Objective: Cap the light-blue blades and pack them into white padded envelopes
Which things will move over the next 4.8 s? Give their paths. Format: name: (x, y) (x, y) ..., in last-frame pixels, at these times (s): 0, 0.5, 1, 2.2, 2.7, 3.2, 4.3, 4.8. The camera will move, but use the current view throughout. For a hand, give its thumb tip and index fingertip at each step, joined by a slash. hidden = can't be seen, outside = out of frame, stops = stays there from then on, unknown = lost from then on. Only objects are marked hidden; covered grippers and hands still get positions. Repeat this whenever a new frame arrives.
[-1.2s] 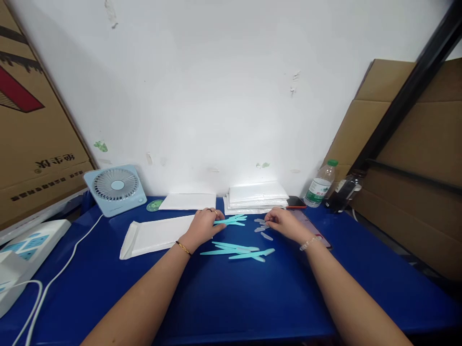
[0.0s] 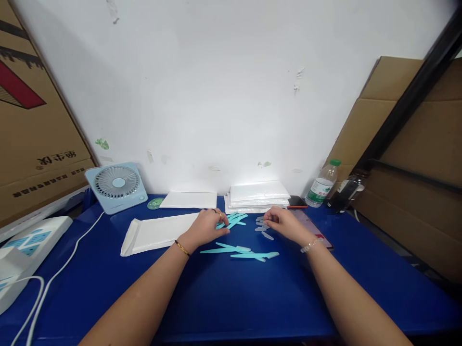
light-blue blade: hidden hidden hidden hidden hidden hidden (238, 251) (240, 261)
clear plastic blade cap: hidden hidden hidden hidden hidden (259, 224) (255, 243) (259, 258)
left hand: (229, 232)/(227, 227) (235, 238)/(231, 239) (242, 250)/(238, 241) (231, 228)/(228, 230) (232, 235)/(231, 229) (233, 221)/(232, 226) (237, 234)/(237, 233) (229, 224)/(226, 228)
right hand: (266, 221)/(267, 222) (249, 239)/(251, 243) (271, 250)/(270, 242) (264, 236)/(265, 239) (270, 239)/(268, 236) (263, 225)/(261, 227) (258, 238)/(258, 237) (274, 233)/(272, 234)

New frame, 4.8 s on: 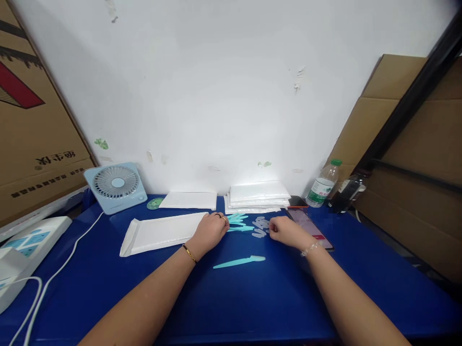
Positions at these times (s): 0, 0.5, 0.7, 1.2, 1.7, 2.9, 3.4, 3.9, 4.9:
light-blue blade: hidden (238, 224) (239, 224) (241, 225) (241, 251) stops
light-blue blade: hidden hidden hidden hidden (239, 229) (241, 233) (245, 247) stops
clear plastic blade cap: hidden (260, 224) (259, 223) (256, 224) (258, 256) stops
clear plastic blade cap: hidden hidden hidden hidden (259, 230) (256, 231) (263, 251) stops
clear plastic blade cap: hidden hidden hidden (258, 239) (258, 239) (258, 239) (259, 240) (264, 241) (256, 216)
left hand: (228, 225)/(226, 229) (228, 222)/(227, 228) (229, 223)/(228, 228) (230, 223)/(229, 228) (228, 231)/(229, 228) (232, 233)/(231, 236) (222, 228)/(222, 227) (233, 229)/(231, 230) (239, 227)/(235, 229)
right hand: (273, 233)/(272, 235) (263, 220)/(260, 222) (259, 222)/(257, 224) (259, 224)/(259, 223) (263, 230)/(262, 232) (259, 232)/(256, 232) (261, 241)/(259, 242) (273, 242)/(268, 242) (260, 212)/(260, 214)

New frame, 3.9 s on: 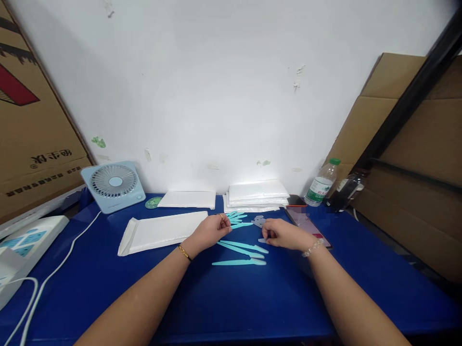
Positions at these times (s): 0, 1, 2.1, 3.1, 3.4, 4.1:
light-blue blade: (238, 226) (236, 219) (238, 221) (237, 250) stops
clear plastic blade cap: (263, 240) (255, 215) (256, 217) hidden hidden hidden
left hand: (233, 228)/(230, 229) (238, 226)/(235, 228) (237, 226)/(235, 228) (221, 225)/(223, 224) (224, 218)/(225, 221) (229, 220)/(228, 224)
right hand: (272, 241)/(267, 241) (259, 211)/(259, 213) (262, 217)/(260, 217) (259, 226)/(257, 226) (260, 218)/(258, 219) (260, 210)/(261, 218)

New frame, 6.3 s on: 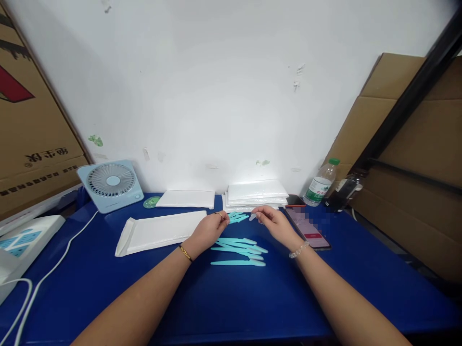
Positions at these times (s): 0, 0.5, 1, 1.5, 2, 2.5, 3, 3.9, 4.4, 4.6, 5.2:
light-blue blade: (235, 219) (237, 223) (237, 240) hidden hidden hidden hidden hidden hidden hidden hidden
light-blue blade: hidden hidden (229, 220) (235, 222) (234, 217) (236, 216) (238, 247) stops
light-blue blade: hidden hidden hidden hidden hidden hidden (225, 217) (233, 223) (238, 221) (234, 223) (240, 240)
clear plastic blade cap: hidden hidden (263, 222) (259, 215) (256, 214) (254, 214) (249, 263) stops
clear plastic blade cap: hidden hidden hidden hidden hidden hidden (262, 216) (255, 213) (251, 217) hidden hidden
left hand: (228, 220)/(227, 225) (231, 223)/(231, 227) (221, 224)/(222, 223) (221, 216)/(221, 221) (220, 215)/(220, 220) (221, 215)/(221, 221) (218, 220)/(219, 215) (224, 215)/(222, 221) (229, 219)/(228, 224) (227, 218)/(226, 223) (232, 226)/(232, 226)
right hand: (258, 214)/(253, 213) (252, 220)/(248, 219) (269, 224)/(266, 223) (264, 213)/(258, 212) (261, 213)/(260, 213) (259, 214)/(259, 213) (267, 217)/(262, 213) (260, 211)/(259, 214) (255, 213)/(253, 220) (258, 210)/(258, 218) (260, 214)/(256, 215)

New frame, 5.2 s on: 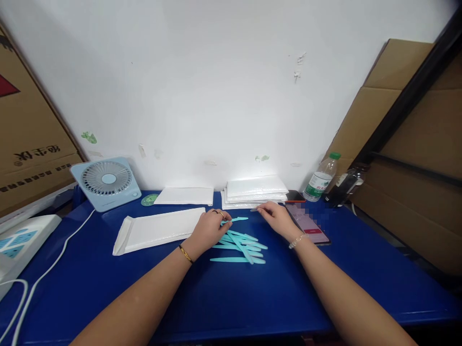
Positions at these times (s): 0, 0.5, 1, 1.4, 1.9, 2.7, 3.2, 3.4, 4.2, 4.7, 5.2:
white padded envelope: (158, 230) (158, 230) (158, 230) (158, 230) (158, 230) (158, 228) (188, 240) (215, 219) (210, 234) (205, 233) (210, 235)
bunch of light-blue blades: hidden (240, 249) (240, 249) (240, 249) (238, 244) (237, 227) (247, 218) (253, 214) (261, 235) (261, 232) (251, 233)
light-blue blade: (233, 220) (236, 231) (235, 219) (240, 228) hidden hidden hidden hidden hidden hidden hidden
clear plastic blade cap: (254, 210) (253, 217) (250, 217) (249, 226) hidden hidden hidden hidden hidden hidden hidden
left hand: (231, 222)/(231, 223) (225, 228)/(225, 232) (225, 219)/(224, 222) (236, 231)/(232, 226) (232, 250)/(232, 245) (216, 218)/(213, 207) (197, 212)/(193, 208) (199, 204)/(178, 188) (227, 260)/(236, 223) (226, 243)/(227, 226) (234, 246)/(240, 225)
right hand: (259, 210)/(256, 211) (255, 216)/(255, 219) (254, 216)/(252, 219) (252, 224)/(250, 227) (247, 250)/(242, 245) (246, 234)/(249, 234) (252, 225)/(256, 226) (256, 220)/(259, 221) (273, 249)/(274, 245) (275, 241)/(274, 240) (254, 239)/(243, 223)

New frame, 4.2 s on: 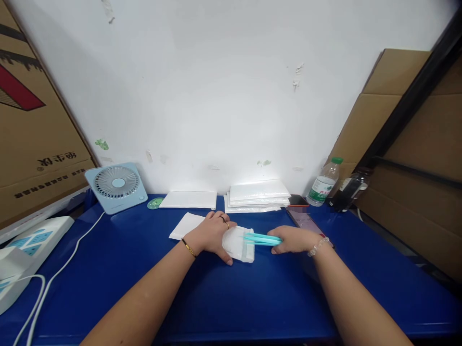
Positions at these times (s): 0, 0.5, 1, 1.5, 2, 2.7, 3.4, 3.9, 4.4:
white padded envelope: (213, 237) (208, 236) (213, 238) (215, 242) (213, 241) (212, 239) (214, 232) (245, 209) (229, 239)
bunch of light-blue blades: (263, 239) (264, 236) (253, 237) (257, 244) (252, 244) (250, 245) (249, 229) hidden hidden
light-blue blade: hidden hidden hidden hidden (255, 226) (274, 229) hidden hidden hidden
left hand: (230, 263)/(238, 227) (228, 246)/(229, 229) (236, 250)/(242, 228) (225, 265)/(234, 225) (226, 265)/(233, 225) (224, 255)/(229, 232) (226, 241)/(229, 222) (229, 228)/(228, 199) (231, 235)/(240, 230)
right hand: (275, 253)/(276, 249) (277, 245)/(277, 244) (256, 243)/(245, 226) (277, 257)/(267, 233) (263, 244)/(261, 241) (278, 234)/(270, 226) (250, 216)/(245, 224) (255, 174)/(256, 183) (271, 182)/(253, 174)

